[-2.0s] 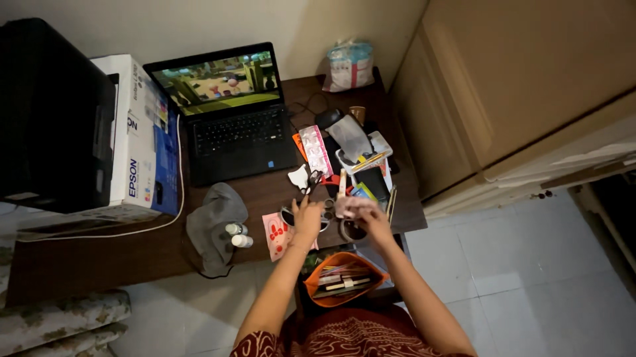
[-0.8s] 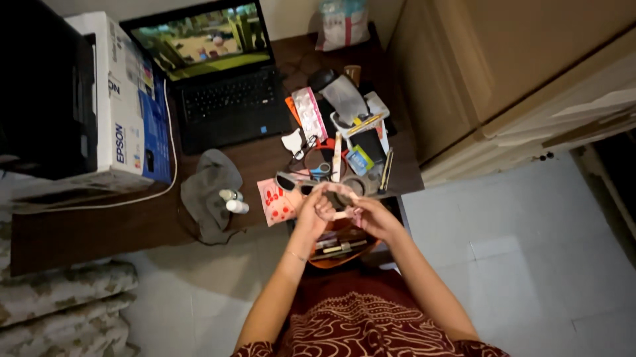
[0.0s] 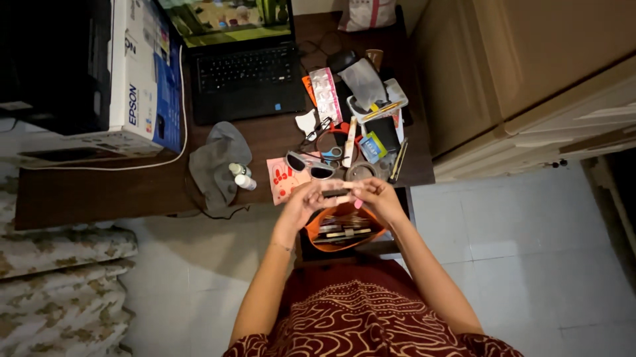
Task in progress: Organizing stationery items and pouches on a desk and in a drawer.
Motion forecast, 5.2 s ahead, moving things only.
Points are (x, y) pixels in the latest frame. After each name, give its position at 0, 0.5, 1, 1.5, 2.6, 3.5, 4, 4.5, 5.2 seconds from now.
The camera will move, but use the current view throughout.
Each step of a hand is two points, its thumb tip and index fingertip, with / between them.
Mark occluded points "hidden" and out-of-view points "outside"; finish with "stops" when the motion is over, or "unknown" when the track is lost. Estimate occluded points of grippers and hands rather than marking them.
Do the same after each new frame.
pink fuzzy band: (336, 192) (326, 194) (329, 202) (331, 188) (274, 166) stops
black wallet-like case: (384, 133) (384, 133) (384, 133) (384, 133) (384, 133) (390, 130) (396, 131) (416, 125) (361, 209)
small blue and green packet: (372, 147) (372, 147) (372, 147) (372, 147) (372, 147) (377, 150) (377, 150) (381, 147) (385, 149)
left hand: (312, 178)/(309, 196) (303, 178)/(303, 186) (323, 186)/(315, 189) (307, 182)/(312, 183) (316, 174)/(310, 169) (371, 171)/(371, 152) (370, 169)/(369, 154) (383, 155)/(374, 140) (335, 217)/(336, 207)
right hand: (357, 192)/(354, 184) (359, 199)/(356, 190) (338, 212)/(331, 197) (345, 187)/(346, 182) (376, 154)/(377, 150) (377, 158)/(391, 146) (383, 152)/(389, 149) (401, 147)/(407, 144) (363, 224)/(363, 203)

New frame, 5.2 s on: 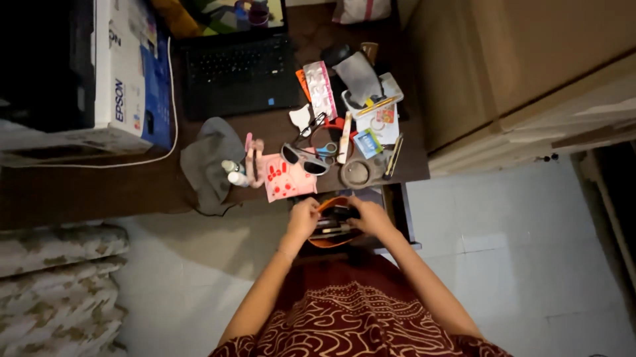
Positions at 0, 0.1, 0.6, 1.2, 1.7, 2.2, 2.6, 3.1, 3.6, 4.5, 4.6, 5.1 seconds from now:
orange-trimmed zipper pouch: (334, 222) (332, 222) (342, 230) (345, 235) (343, 231) (346, 230) (347, 232) (349, 230) stops
black wallet-like case: (340, 211) (334, 217) hidden hidden hidden (322, 232) hidden hidden hidden (331, 228) stops
left hand: (321, 215)/(321, 205) (313, 214)/(312, 205) (305, 224)/(306, 222) (306, 226)/(308, 224) (309, 232)/(305, 225) (303, 226)/(303, 222) (303, 227)/(304, 224) (305, 229)/(305, 225) (311, 234)/(316, 227) (322, 240)/(323, 236) (327, 243)/(327, 241) (318, 216)/(327, 206)
right hand: (349, 222)/(348, 201) (345, 225)/(342, 206) (336, 233)/(326, 218) (332, 235)/(326, 230) (334, 238)/(330, 223) (328, 241)/(330, 224) (332, 244)/(326, 228) (333, 237)/(331, 230) (340, 240)/(334, 223) (341, 237)/(343, 220) stops

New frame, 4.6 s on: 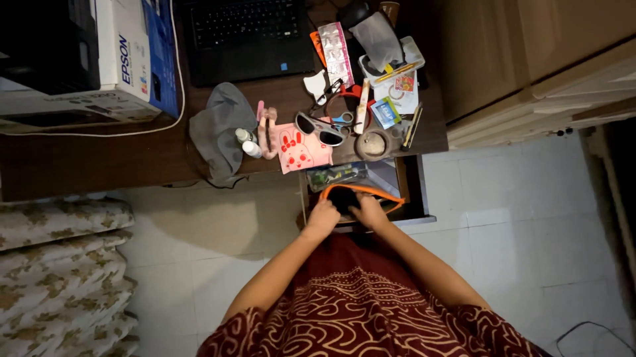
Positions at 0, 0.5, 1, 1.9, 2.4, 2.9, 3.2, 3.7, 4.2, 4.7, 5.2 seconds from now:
orange-trimmed zipper pouch: (358, 203) (356, 199) (356, 201) (359, 204) (357, 204) (357, 205) (347, 198) (348, 193) (352, 209) (355, 207) (360, 197)
left hand: (335, 216)/(335, 214) (325, 188)/(335, 178) (336, 209)/(337, 200) (317, 205)/(317, 205) (317, 204)/(320, 200) (320, 199)/(318, 198) (317, 201)/(319, 193) (313, 195)/(316, 190) (341, 191)/(345, 184) (356, 187)/(352, 181) (369, 121)/(369, 118)
right hand: (350, 209)/(353, 193) (350, 208)/(353, 193) (348, 210)/(345, 204) (336, 211)/(333, 204) (331, 209)/(325, 194) (342, 216)/(332, 199) (365, 196)/(361, 184) (366, 199)/(366, 182) (367, 185)/(366, 184) (405, 139)/(401, 140) (402, 109)/(406, 104)

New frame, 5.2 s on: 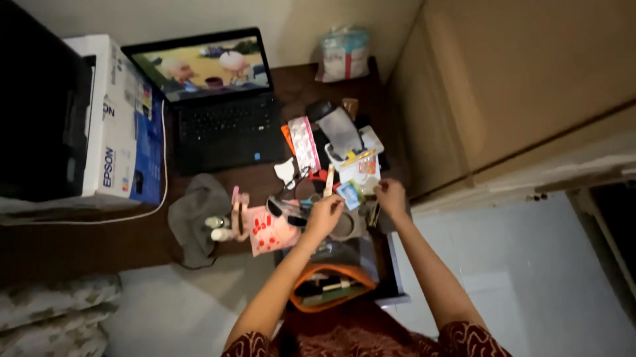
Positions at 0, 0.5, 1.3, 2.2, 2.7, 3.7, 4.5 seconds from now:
CD in white paper sleeve: (361, 177) (356, 178) (376, 188) (390, 195) (392, 198) (356, 226) (318, 233)
colorful blister pack of metal tools: (368, 166) (368, 168) (389, 171) (405, 182) (408, 183) (366, 206) (327, 216)
clear plastic case with yellow band: (355, 150) (355, 150) (355, 150) (368, 149) (370, 158) (326, 237) (292, 230)
left hand: (343, 203)/(343, 200) (353, 199)/(352, 181) (346, 195)/(346, 192) (355, 175)/(336, 138) (361, 182)/(341, 158) (334, 253)/(326, 211) (305, 239)/(290, 229)
right hand: (375, 186)/(379, 181) (365, 171)/(376, 172) (383, 185)/(381, 182) (402, 201)/(398, 190) (406, 198)/(402, 193) (372, 217)/(370, 206) (334, 227)/(332, 216)

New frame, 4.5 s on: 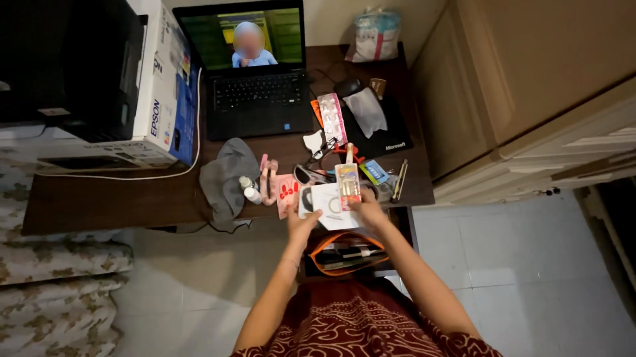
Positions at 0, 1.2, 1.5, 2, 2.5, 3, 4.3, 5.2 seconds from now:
CD in white paper sleeve: (335, 205) (319, 187) (319, 184) (321, 183) (321, 183) (321, 183) (321, 183) (339, 198)
colorful blister pack of metal tools: (348, 186) (353, 174) (359, 191) (354, 240) hidden hidden hidden hidden
clear plastic case with yellow band: (310, 200) (290, 185) (292, 179) (305, 167) stops
left hand: (321, 210)/(307, 200) (304, 192)/(290, 190) (303, 191)/(284, 190) (325, 228)/(321, 222) (322, 232)/(321, 228) (329, 248)/(333, 243) (336, 244)/(332, 242) (332, 216)/(334, 217)
right hand: (350, 202)/(348, 192) (359, 182)/(359, 182) (371, 198)/(369, 197) (374, 241)/(373, 237) (369, 242)/(364, 240) (373, 242)/(371, 240) (361, 246)/(358, 244) (354, 210)/(352, 207)

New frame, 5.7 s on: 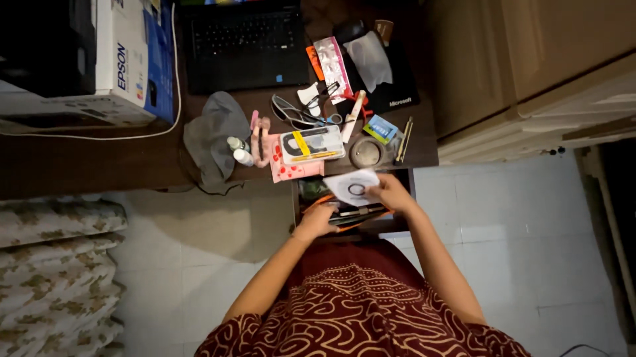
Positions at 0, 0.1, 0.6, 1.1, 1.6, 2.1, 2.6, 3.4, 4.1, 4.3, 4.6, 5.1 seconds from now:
orange-trimmed zipper pouch: (353, 215) (352, 217) (343, 205) (345, 205) (346, 204) (344, 205) (345, 203) (349, 206) (347, 209) (342, 209) (340, 209) (343, 215)
CD in white paper sleeve: (354, 187) (351, 195) (353, 205) (348, 203) (348, 205) (345, 210) (346, 206) hidden hidden hidden hidden hidden
clear plastic case with yellow band: (312, 145) (312, 145) (312, 145) (312, 145) (312, 145) (312, 145) (312, 145) (312, 145) (312, 145) (323, 135) (325, 139) (367, 174)
left hand: (338, 230)/(337, 211) (338, 231)/(337, 213) (327, 215)/(333, 205) (328, 211)/(326, 195) (330, 216)/(334, 212) (327, 217)/(329, 206) (325, 211)/(332, 207) (328, 218)/(331, 215) (309, 173)/(306, 176) (295, 155)/(281, 157) (300, 160)/(296, 154) (331, 191)/(329, 183)
right hand: (366, 190)/(362, 185) (364, 196)/(360, 193) (367, 206)/(364, 202) (370, 206)/(365, 200) (367, 203)/(363, 198) (366, 212)/(360, 203) (369, 212)/(354, 196) (349, 222)/(346, 212) (348, 211)/(347, 202) (349, 196)/(351, 190) (355, 189)/(356, 186) (369, 188)/(366, 165)

